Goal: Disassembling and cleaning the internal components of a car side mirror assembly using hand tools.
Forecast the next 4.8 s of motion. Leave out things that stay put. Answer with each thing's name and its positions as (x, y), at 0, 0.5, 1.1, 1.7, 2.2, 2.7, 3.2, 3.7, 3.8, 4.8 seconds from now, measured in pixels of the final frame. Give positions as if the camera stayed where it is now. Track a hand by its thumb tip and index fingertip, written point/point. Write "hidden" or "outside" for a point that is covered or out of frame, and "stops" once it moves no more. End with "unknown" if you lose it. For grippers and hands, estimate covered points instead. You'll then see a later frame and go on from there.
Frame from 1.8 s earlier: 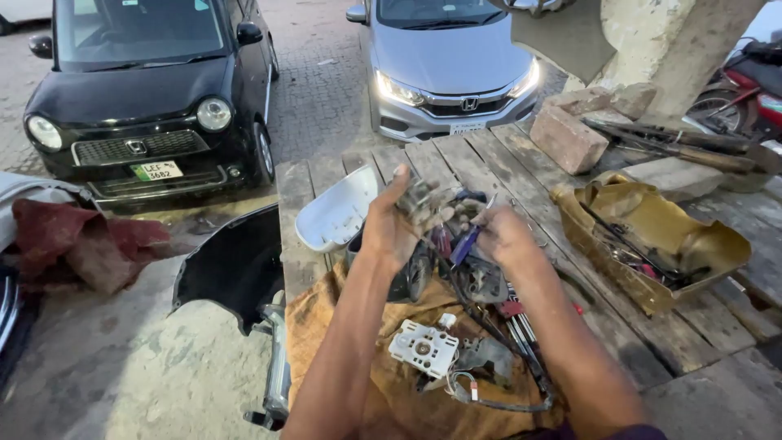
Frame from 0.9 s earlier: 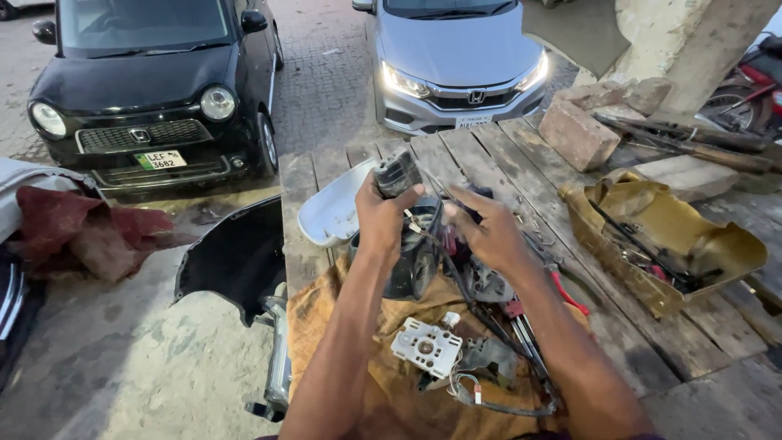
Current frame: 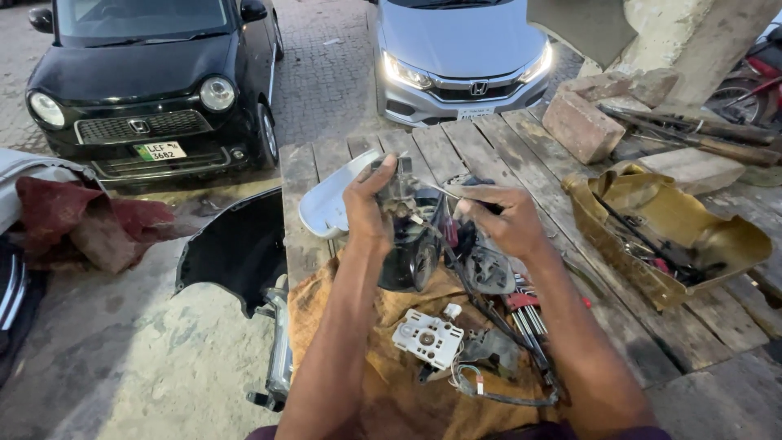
grey mirror folding motor gearbox: (397, 191) (401, 191) (385, 185) (420, 194) (432, 178) (419, 180) (418, 177) (413, 176) stops
blue-handled screwdriver: (466, 200) (473, 208) (455, 204) (471, 187) (470, 183) (465, 218) (464, 218) (460, 214) (459, 217) (454, 223)
left hand: (392, 160)/(393, 162) (416, 169)/(403, 160) (394, 160)/(391, 165) (421, 183)/(422, 179) (420, 151)/(418, 159) (397, 155)/(413, 167) (398, 155)/(406, 158) (395, 157)/(396, 156) (395, 156)/(396, 156) (395, 160)/(391, 160)
right hand: (467, 202)/(461, 189) (477, 207)/(466, 198) (460, 210)/(451, 200) (457, 187)/(455, 182) (434, 168)/(439, 205) (477, 229)/(466, 211) (476, 228)/(454, 216) (472, 224)/(452, 213) (468, 223)/(450, 213) (459, 223)/(454, 213)

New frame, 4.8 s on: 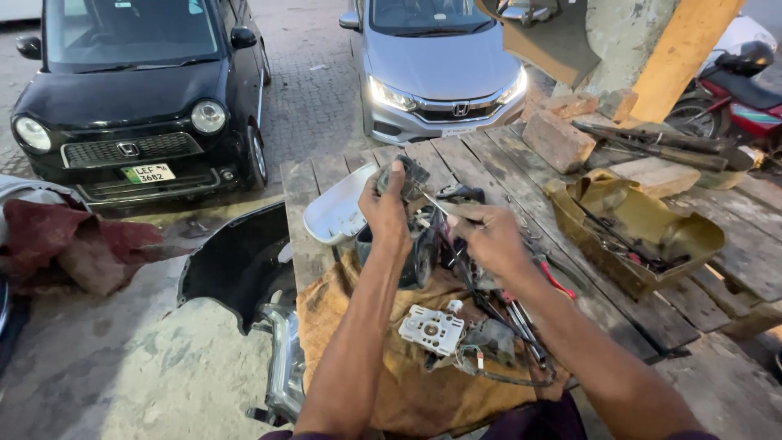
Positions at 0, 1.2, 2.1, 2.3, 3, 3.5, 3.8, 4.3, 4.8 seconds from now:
grey mirror folding motor gearbox: (411, 183) (418, 176) (415, 174) (413, 176) (422, 186) (414, 201) (415, 201) (420, 200) (428, 178)
blue-handled screwdriver: (451, 218) (453, 202) (448, 200) (446, 202) (473, 207) (439, 208) (443, 204) (454, 206) (476, 182)
left hand: (398, 164)/(392, 165) (403, 162)/(396, 158) (406, 163)/(391, 158) (404, 166)/(387, 162) (415, 162)/(397, 163) (391, 182)/(405, 201) (393, 180)/(404, 199) (419, 168)/(420, 177) (436, 152)/(411, 149)
right hand: (455, 217)/(451, 209) (451, 208)/(446, 200) (448, 200)/(443, 191) (445, 209)/(438, 200) (447, 168)/(452, 180) (413, 200)/(429, 176) (404, 201)/(427, 174) (432, 203)/(430, 173) (442, 184)/(445, 182)

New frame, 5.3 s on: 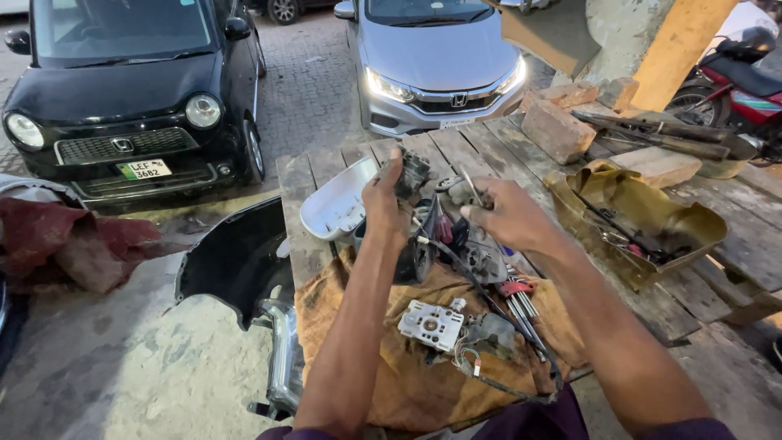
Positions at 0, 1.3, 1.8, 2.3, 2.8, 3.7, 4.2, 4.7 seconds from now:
grey mirror folding motor gearbox: (411, 177) (405, 176) (397, 178) (397, 181) (397, 176) (423, 195) (421, 203) (417, 200)
blue-handled screwdriver: (477, 196) (433, 216) (435, 213) (427, 218) (424, 212) (458, 185) (461, 188) (448, 192)
left hand: (397, 153)/(405, 161) (402, 151)/(404, 161) (374, 152)/(393, 163) (377, 153)/(397, 174) (376, 155)/(396, 175) (408, 161)/(417, 200) (411, 178)/(415, 201) (394, 180)/(402, 206)
right hand: (465, 204)/(455, 191) (430, 228)/(418, 198) (441, 215)/(426, 191) (430, 236)/(414, 203) (420, 214)/(413, 193) (428, 198)/(444, 207) (425, 198)/(442, 200) (426, 201)/(436, 198)

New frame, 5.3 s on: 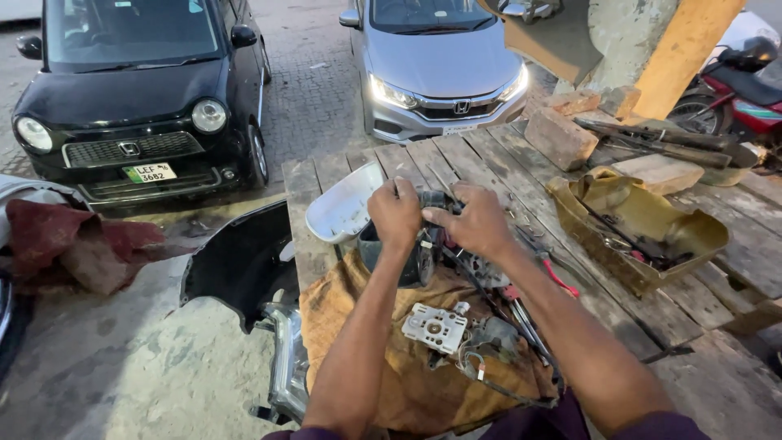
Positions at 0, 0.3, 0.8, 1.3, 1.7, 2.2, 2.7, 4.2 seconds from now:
grey mirror folding motor gearbox: (424, 203) (426, 208) (422, 203) (424, 200) (418, 186) (419, 197) (433, 201) (428, 210)
black motor cover with green circuit board: hidden hidden hidden hidden hidden (433, 194) (448, 198) (445, 212)
blue-handled screwdriver: (453, 198) (459, 190) (458, 190) (457, 188) (454, 191) (439, 205) (439, 210) (444, 212)
left hand: (397, 182)/(408, 204) (406, 182)/(413, 207) (401, 178)/(410, 203) (399, 180)/(412, 203) (397, 166)/(408, 195) (406, 169)/(409, 196) (419, 175)/(416, 201) (422, 182)/(425, 199)
right hand: (434, 209)/(447, 207) (422, 208)/(435, 211) (423, 213)/(441, 213) (430, 207)/(439, 207) (416, 194)/(434, 208) (417, 229)/(423, 170) (425, 237)/(442, 183) (430, 245)/(432, 196)

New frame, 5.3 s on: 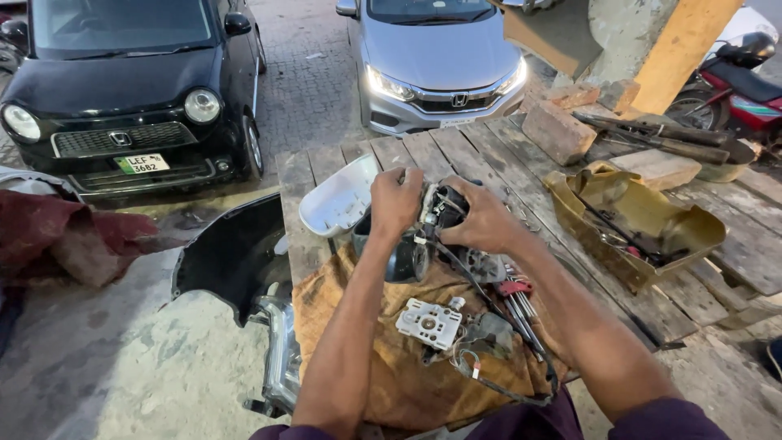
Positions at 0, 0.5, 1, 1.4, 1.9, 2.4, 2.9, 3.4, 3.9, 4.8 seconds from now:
grey mirror folding motor gearbox: (425, 203) (401, 203) (427, 214) (430, 225) (430, 222) (427, 222) (426, 219) (428, 221) stops
black motor cover with green circuit board: (450, 205) (512, 178) (489, 199) (473, 191) (467, 179) (466, 184) (464, 180) (460, 177) (457, 175) (445, 173)
blue-handled screwdriver: (458, 209) (516, 180) (505, 196) (500, 192) (494, 186) (495, 174) (502, 165) (503, 164) (504, 162) hidden
left hand: (411, 171)/(415, 196) (385, 167)/(393, 189) (442, 187)/(438, 200) (457, 184)/(454, 197) (464, 188)/(457, 186) (450, 190)/(445, 189) (447, 186)/(444, 185) (458, 176)/(454, 176) (459, 178)/(456, 177) (460, 171)/(452, 168)
right hand: (431, 242)/(432, 200) (488, 207)/(510, 170) (459, 223)/(466, 186) (449, 231)/(453, 179) (464, 196)/(471, 173) (459, 202)/(470, 184) (458, 187)/(468, 180) (447, 192)/(461, 184) (455, 194)/(474, 179) (447, 192)/(470, 176)

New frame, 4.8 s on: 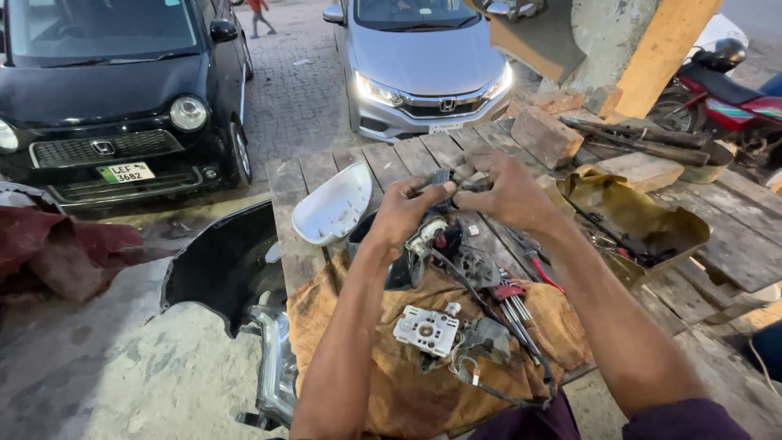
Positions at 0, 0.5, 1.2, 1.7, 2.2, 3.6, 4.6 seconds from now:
grey mirror folding motor gearbox: (428, 232) (430, 234) (428, 234) (428, 235) (429, 243) (503, 226) (493, 225)
black motor cover with green circuit board: (441, 182) (449, 182) (446, 184) (445, 180) (449, 190) (540, 215) (530, 218)
left hand: (456, 180)/(446, 176) (458, 184)/(437, 174) (456, 184)/(436, 174) (455, 179)/(434, 171) (459, 194)/(436, 217) (550, 243)/(551, 196) (543, 245)/(548, 202)
right hand: (443, 201)/(466, 185) (455, 198)/(462, 175) (456, 187)/(490, 197) (457, 187)/(467, 200) (473, 190)/(482, 203) (565, 230)/(566, 212) (558, 232)/(557, 222)

